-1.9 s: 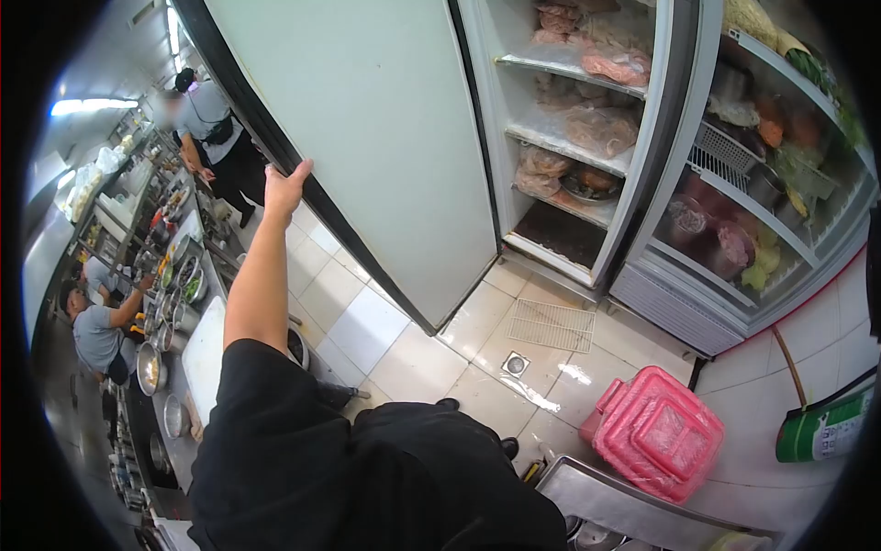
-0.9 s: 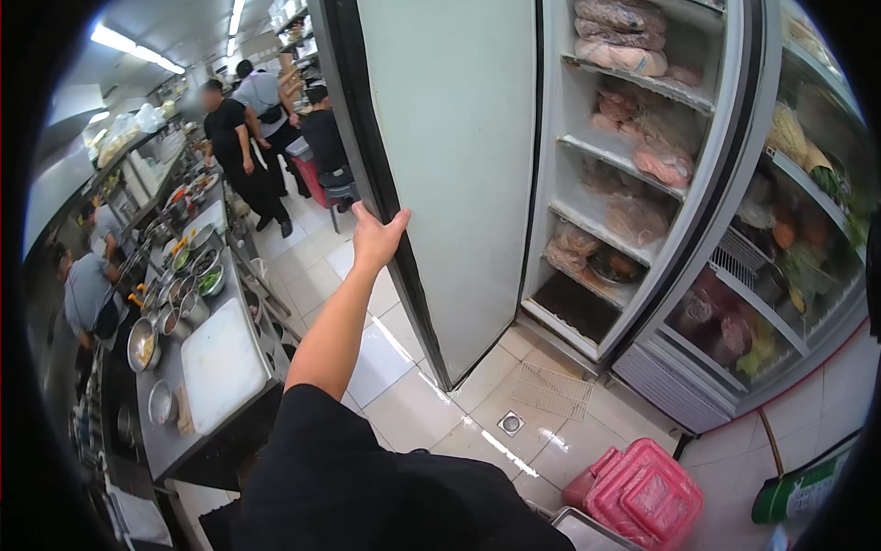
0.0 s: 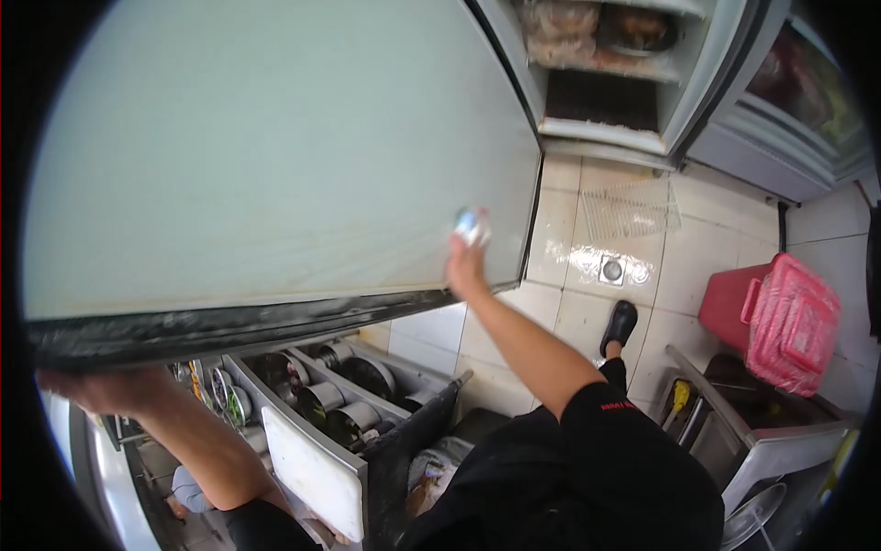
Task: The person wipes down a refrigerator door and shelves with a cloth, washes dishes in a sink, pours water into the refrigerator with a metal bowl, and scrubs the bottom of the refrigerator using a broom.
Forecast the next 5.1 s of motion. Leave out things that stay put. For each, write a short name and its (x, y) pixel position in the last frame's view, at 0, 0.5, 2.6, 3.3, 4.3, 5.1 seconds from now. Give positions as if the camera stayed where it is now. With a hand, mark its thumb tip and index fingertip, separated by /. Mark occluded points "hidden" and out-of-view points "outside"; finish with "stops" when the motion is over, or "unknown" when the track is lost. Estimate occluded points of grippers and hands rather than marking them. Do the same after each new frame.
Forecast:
white refrigerator door: (289, 165) (319, 168) (353, 184) (340, 150) (119, 101) (118, 153)
blue and green sponge: (469, 226) (221, 256) (536, 227) (433, 35) (145, 14) (206, 279)
right hand: (453, 233)/(478, 209) (233, 313)/(204, 265) (526, 230)/(525, 239) (450, 63)/(464, 26) (190, 18)/outside (239, 285)/(194, 292)

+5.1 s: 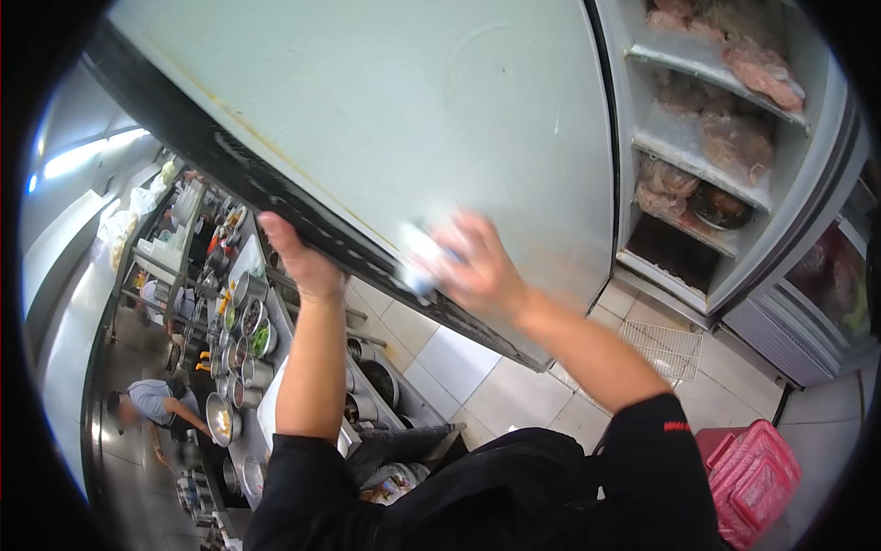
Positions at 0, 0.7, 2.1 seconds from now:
white refrigerator door: (413, 145) (438, 174) (352, 72)
blue and green sponge: (424, 256) (419, 275) outside
left hand: (255, 219)/(291, 169) (244, 224)/(272, 170) (282, 262)/(301, 218)
right hand: (439, 272)/(417, 259) (442, 307)/(441, 276) outside

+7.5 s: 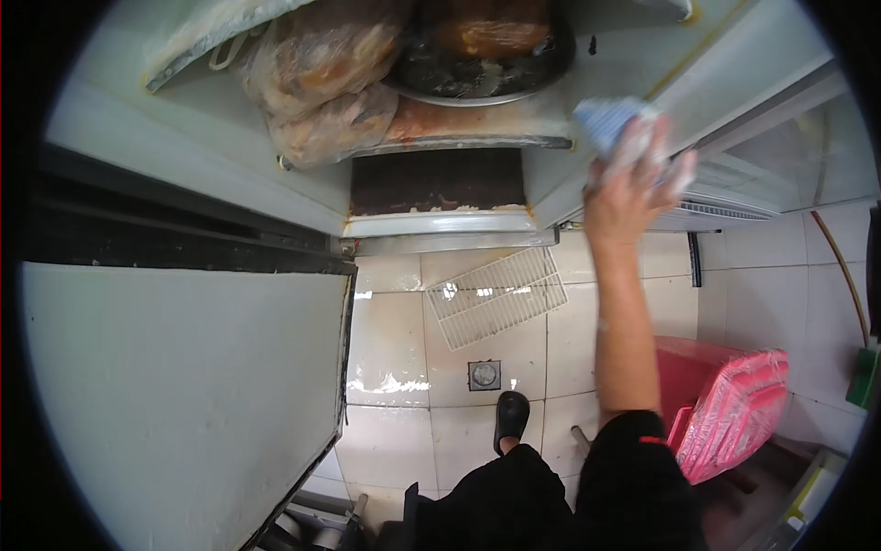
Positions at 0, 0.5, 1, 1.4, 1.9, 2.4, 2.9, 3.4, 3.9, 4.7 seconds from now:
blue and green sponge: hidden hidden (545, 211) (504, 333) (542, 193) (564, 169) (312, 179) (314, 195) (356, 193) (549, 139)

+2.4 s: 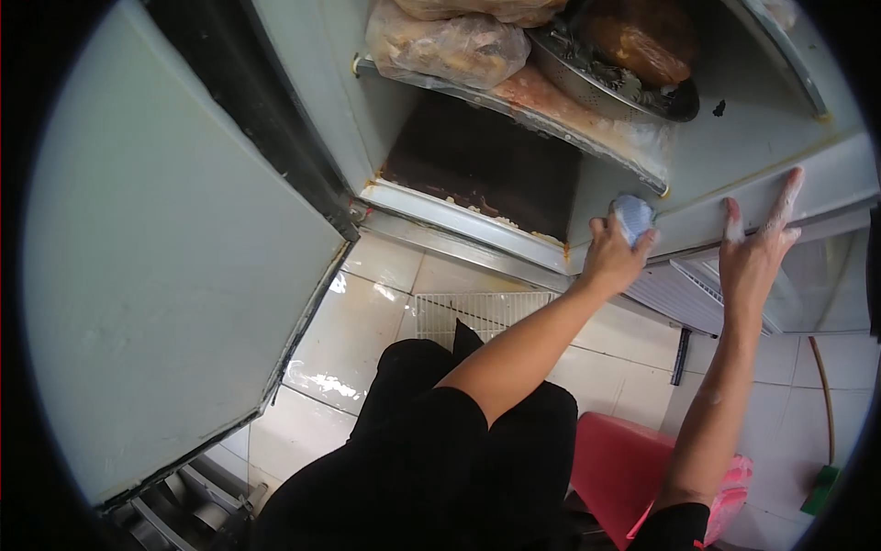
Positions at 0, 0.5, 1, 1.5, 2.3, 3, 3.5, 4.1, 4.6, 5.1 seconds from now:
blue and green sponge: (632, 218) (383, 84) (378, 99) (405, 138) (624, 186) (652, 214) (673, 249) (573, 262) (561, 231) (734, 508)
left hand: (644, 228)/(610, 213) (377, 130)/(378, 107) (367, 144)/(362, 126) (386, 171)/(383, 161) (624, 193)/(623, 170) (638, 222)/(649, 195) (660, 277)/(674, 237) (575, 272)/(568, 256) (568, 240)/(560, 233) (770, 491)/(760, 494)
right hand: (741, 203)/(794, 167) (740, 204)/(791, 173) (744, 224)/(805, 187) (745, 223)/(793, 188) (730, 196)/(784, 164) (729, 198)/(789, 163) (730, 200)/(792, 168) (728, 206)/(791, 171) (724, 230)/(788, 178) outside/(787, 513)

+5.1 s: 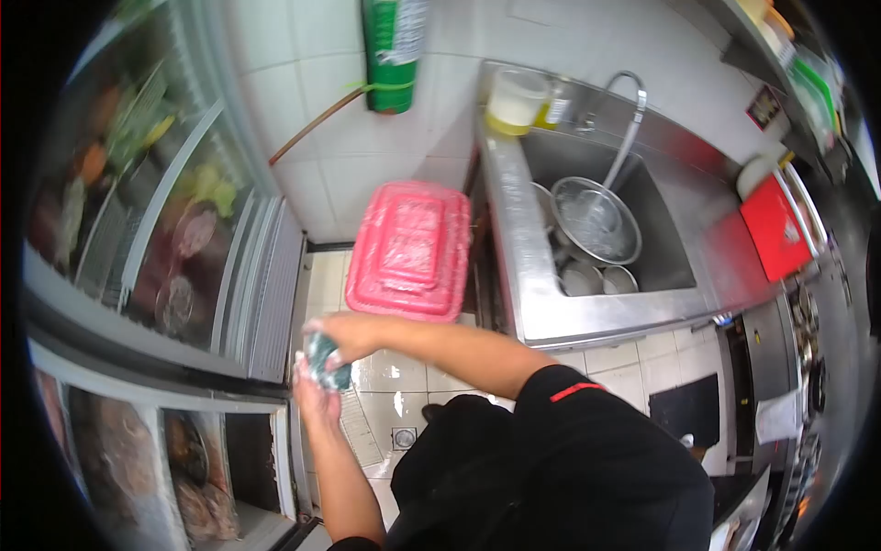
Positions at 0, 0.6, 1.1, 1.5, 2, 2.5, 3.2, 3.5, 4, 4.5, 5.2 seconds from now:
blue and green sponge: (326, 360) (554, 86) (554, 86) (554, 86) (554, 86) (554, 86) (554, 86) (554, 86) (554, 86) hidden hidden
small metal bowl: (600, 220) (600, 220) (590, 232) (583, 196) (557, 154) (548, 149) (536, 145) (539, 146) (541, 153) (523, 161) (349, 384)
left hand: (301, 357)/(310, 352) (574, 212)/(564, 207) (588, 217)/(565, 223) (599, 215)/(580, 191) (579, 185)/(560, 174) (565, 180)/(543, 175) (555, 175)/(532, 172) (560, 174)/(536, 173) (560, 184)/(540, 177) (552, 195)/(530, 193) (400, 402)/(381, 415)
right hand: (331, 368)/(308, 334) (588, 96)/(579, 86) (595, 239)/(594, 244) (597, 205)/(592, 208) (577, 133)/(570, 139) (546, 86)/(542, 103) (547, 108)/(552, 108) (550, 113)/(557, 114) (548, 112)/(553, 114) (531, 94)/(524, 102) (515, 160)/(514, 152)

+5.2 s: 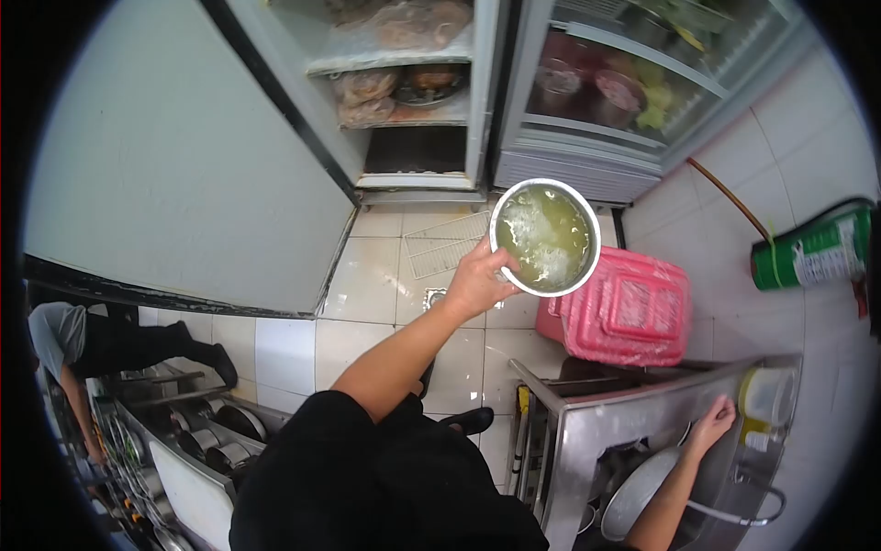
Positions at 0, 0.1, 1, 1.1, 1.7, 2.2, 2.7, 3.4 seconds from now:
small metal bowl: (545, 237) (511, 233) (405, 209) (432, 225) (686, 419) (652, 490) (668, 486) (521, 345)
left hand: (524, 285)/(515, 266) (499, 280)/(487, 264) (412, 222)/(396, 229) (436, 246)/(424, 247) (656, 442)/(679, 429) (631, 516)/(645, 496) (630, 504)/(657, 485) (401, 440)/(394, 355)
right hand: (724, 398)/(728, 398) (682, 394)/(694, 395) (662, 394)/(689, 393) (659, 392)/(687, 391) (684, 444)/(674, 421) (639, 504)/(661, 503) (661, 503)/(659, 495) (558, 382)/(589, 368)

